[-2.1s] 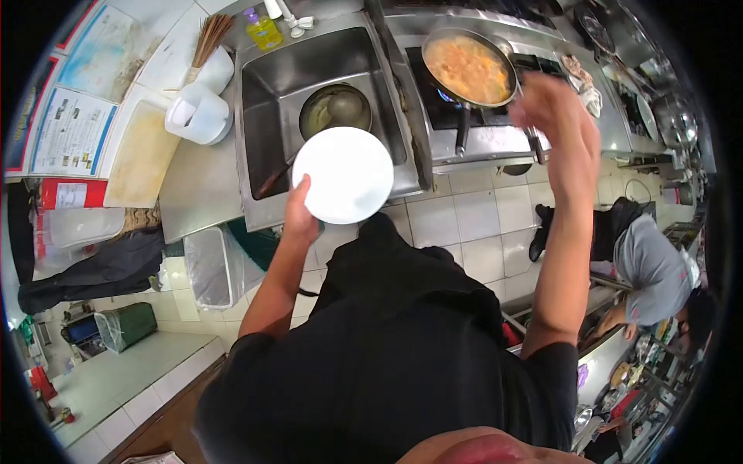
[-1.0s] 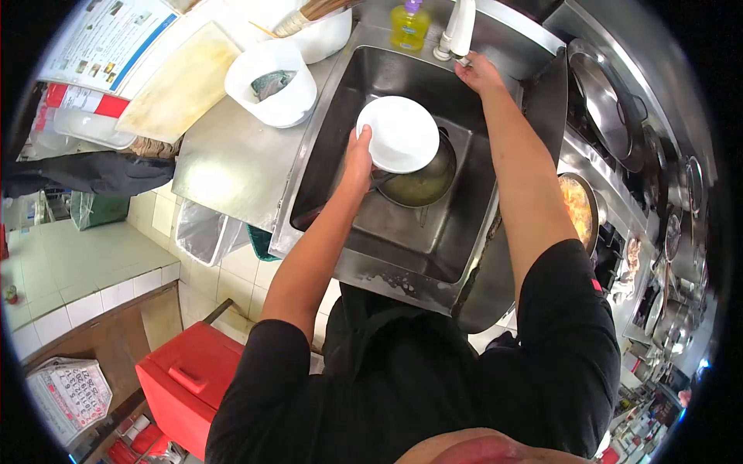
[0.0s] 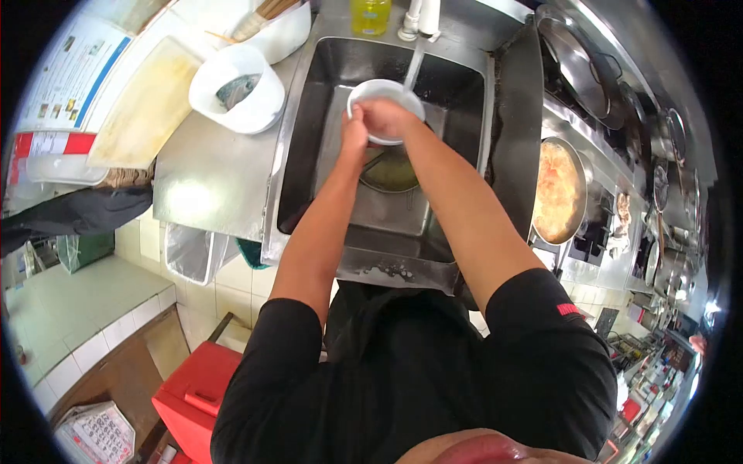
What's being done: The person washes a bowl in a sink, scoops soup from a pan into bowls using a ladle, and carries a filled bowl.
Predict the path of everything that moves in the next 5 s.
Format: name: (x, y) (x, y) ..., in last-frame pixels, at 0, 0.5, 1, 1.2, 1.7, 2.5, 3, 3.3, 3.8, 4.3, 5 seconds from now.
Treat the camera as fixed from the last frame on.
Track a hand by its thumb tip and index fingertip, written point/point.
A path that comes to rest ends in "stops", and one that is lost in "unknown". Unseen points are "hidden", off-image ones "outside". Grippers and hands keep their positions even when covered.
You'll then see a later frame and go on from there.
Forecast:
round white bowl: (385, 111) (368, 109) (375, 133) (360, 151) (365, 171) (478, 299) (544, 324) (588, 328) (588, 285) stops
long steel ladle with wooden grip: (566, 238) (566, 238) (566, 238) (566, 238) (566, 238) (573, 226) (609, 273) (617, 309) (614, 300) (613, 261) (580, 237)
small faucet lever: (433, 36) (435, 34) (411, 32) (435, 32) stops
left hand: (354, 105)/(359, 106) (342, 106)/(334, 85) (325, 136)/(330, 112) (309, 147)/(305, 122) (327, 154)/(318, 137) (413, 311)/(409, 270) (501, 339)/(485, 294) (561, 310)/(554, 288) (566, 262)/(560, 255) (569, 260)/(560, 259) (514, 292)/(509, 287)
right hand: (362, 103)/(359, 106) (436, 40)/(444, 32) (420, 24)/(415, 32) (415, 42)/(424, 39) (569, 298)/(565, 295) (560, 277)/(569, 268) (586, 316)/(586, 315) (591, 335)/(593, 331) (592, 334)/(592, 331) (604, 314)/(615, 300) (587, 288)/(591, 270)

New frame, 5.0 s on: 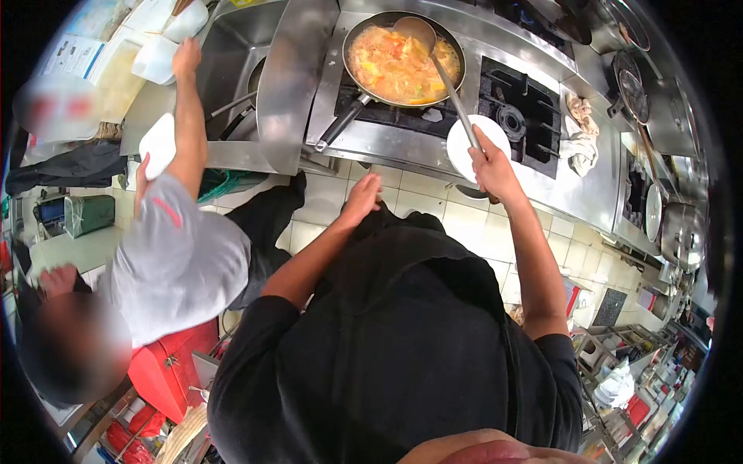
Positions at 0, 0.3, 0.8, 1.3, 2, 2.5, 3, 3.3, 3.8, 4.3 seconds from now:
long steel ladle with wooden grip: (452, 95) (440, 110) (447, 114) (454, 121) (467, 107) (468, 106) (442, 127) (452, 117) (457, 112) (422, 100)
left hand: (378, 177)/(380, 178) (338, 198)/(338, 198) (324, 214)/(323, 212) (313, 218)/(314, 217) (311, 213)/(311, 212) (310, 219)/(311, 218) (312, 213)/(312, 212) (315, 213)/(315, 212) (319, 210)/(319, 210) (321, 211)/(322, 207)
right hand: (473, 150)/(475, 127) (470, 154)/(460, 142) (472, 176)/(472, 155) (471, 202)/(478, 172) (479, 173)/(484, 139) (480, 166)/(487, 138) (475, 181)/(469, 163) (473, 188)/(475, 163) (469, 186)/(477, 152) (434, 160)/(441, 131)

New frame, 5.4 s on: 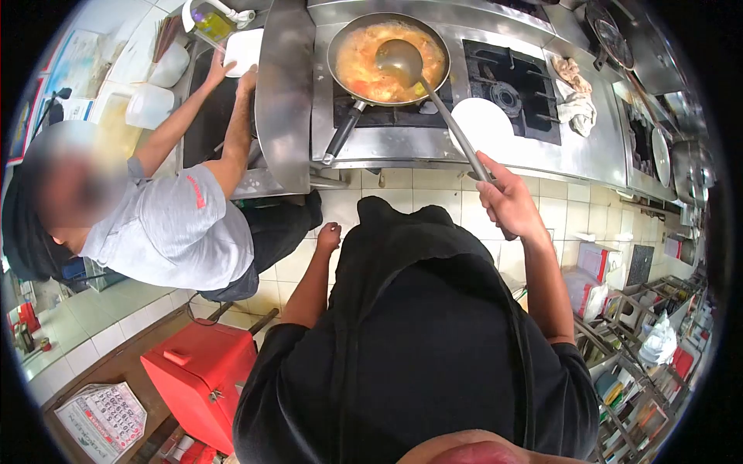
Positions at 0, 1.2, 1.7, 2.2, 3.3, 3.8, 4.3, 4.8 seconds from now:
long steel ladle with wooden grip: (447, 117) (411, 102) (427, 93) (408, 105) (449, 125) (444, 112) (458, 114) (443, 82)
right hand: (482, 187)/(480, 159) (456, 133)/(442, 122) (458, 147)/(455, 122) (430, 146)/(432, 125) (490, 184)/(485, 158) (488, 172)/(482, 151) (498, 165)/(488, 148) (471, 136)/(469, 117)

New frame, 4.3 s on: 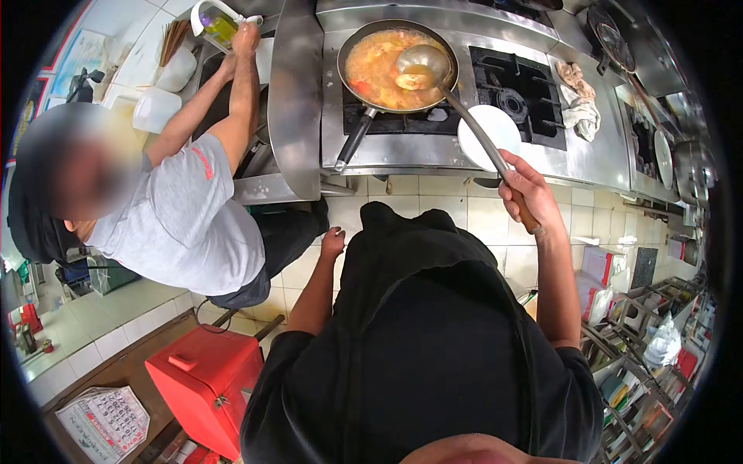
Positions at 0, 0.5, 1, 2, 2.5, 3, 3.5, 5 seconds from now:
long steel ladle with wooden grip: (470, 122) (456, 90) (416, 102) (405, 115) (412, 117) (463, 123) (503, 133) (553, 177)
left hand: (343, 232)/(340, 227) (346, 233)/(343, 229) (345, 239)/(341, 234) (339, 235)/(337, 234) (333, 234)/(331, 230) (348, 244)/(343, 239) (355, 235)/(351, 231) (364, 223)/(359, 218)
right hand: (509, 172)/(499, 155) (483, 143)/(480, 125) (428, 144)/(434, 126) (421, 153)/(423, 136) (444, 146)/(436, 137) (497, 157)/(484, 145) (541, 174)/(525, 159) (569, 267)/(574, 235)

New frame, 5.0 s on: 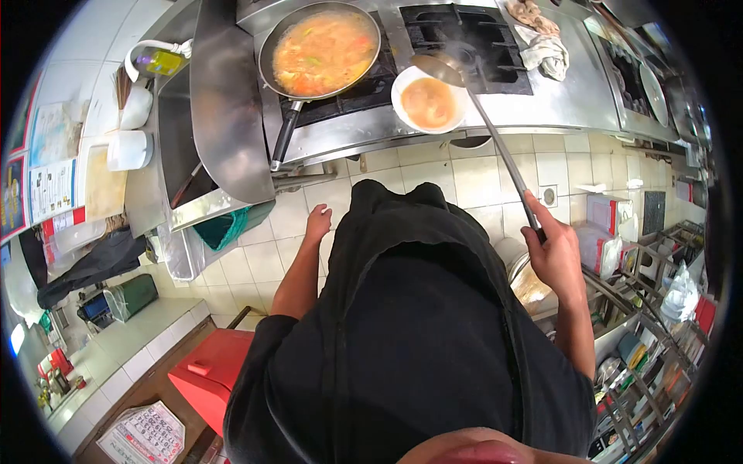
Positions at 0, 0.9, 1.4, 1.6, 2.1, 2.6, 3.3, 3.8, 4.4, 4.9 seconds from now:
long steel ladle with wooden grip: (490, 128) (350, 58) (335, 92) (344, 91) (319, 108) (321, 112) (338, 112) (337, 122) (420, 107) (488, 160)
left hand: (330, 209)/(326, 205) (319, 237)/(314, 234) (307, 220)/(305, 217) (308, 220)/(306, 216) (310, 228)/(308, 223) (315, 231)/(313, 227) (318, 231)/(315, 227) (320, 229)/(317, 224) (322, 229)/(319, 225) (328, 217)/(325, 212)
right hand: (530, 233)/(530, 194) (390, 99)/(390, 74) (375, 100)/(365, 101) (378, 120)/(376, 108) (354, 159)/(355, 126) (354, 138)/(359, 128) (371, 145)/(370, 130) (383, 155)/(376, 141) (496, 181)/(475, 157) (519, 242)/(517, 215)

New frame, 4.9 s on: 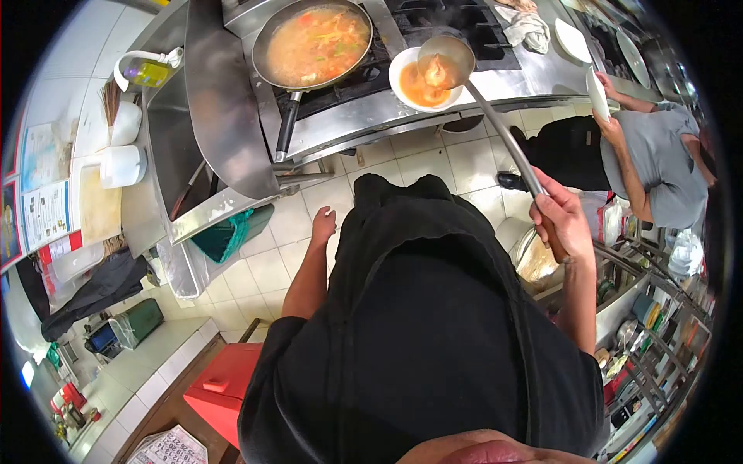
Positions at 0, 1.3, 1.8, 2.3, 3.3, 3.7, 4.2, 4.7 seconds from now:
long steel ladle with wooden grip: (497, 123) (378, 58) (349, 75) (340, 57) (353, 89) (378, 78) (383, 68) (391, 68)
left hand: (334, 211)/(330, 207) (331, 236)/(326, 234) (315, 217)/(312, 214) (316, 225)/(313, 222) (317, 225)/(314, 221) (323, 226)/(319, 223) stops
right hand: (539, 196)/(531, 172) (418, 87)/(410, 73) (395, 75)/(384, 81) (380, 91)/(379, 72) (412, 105)/(401, 101) (438, 90)/(422, 89) (431, 113)/(423, 89) (460, 121)/(445, 91)

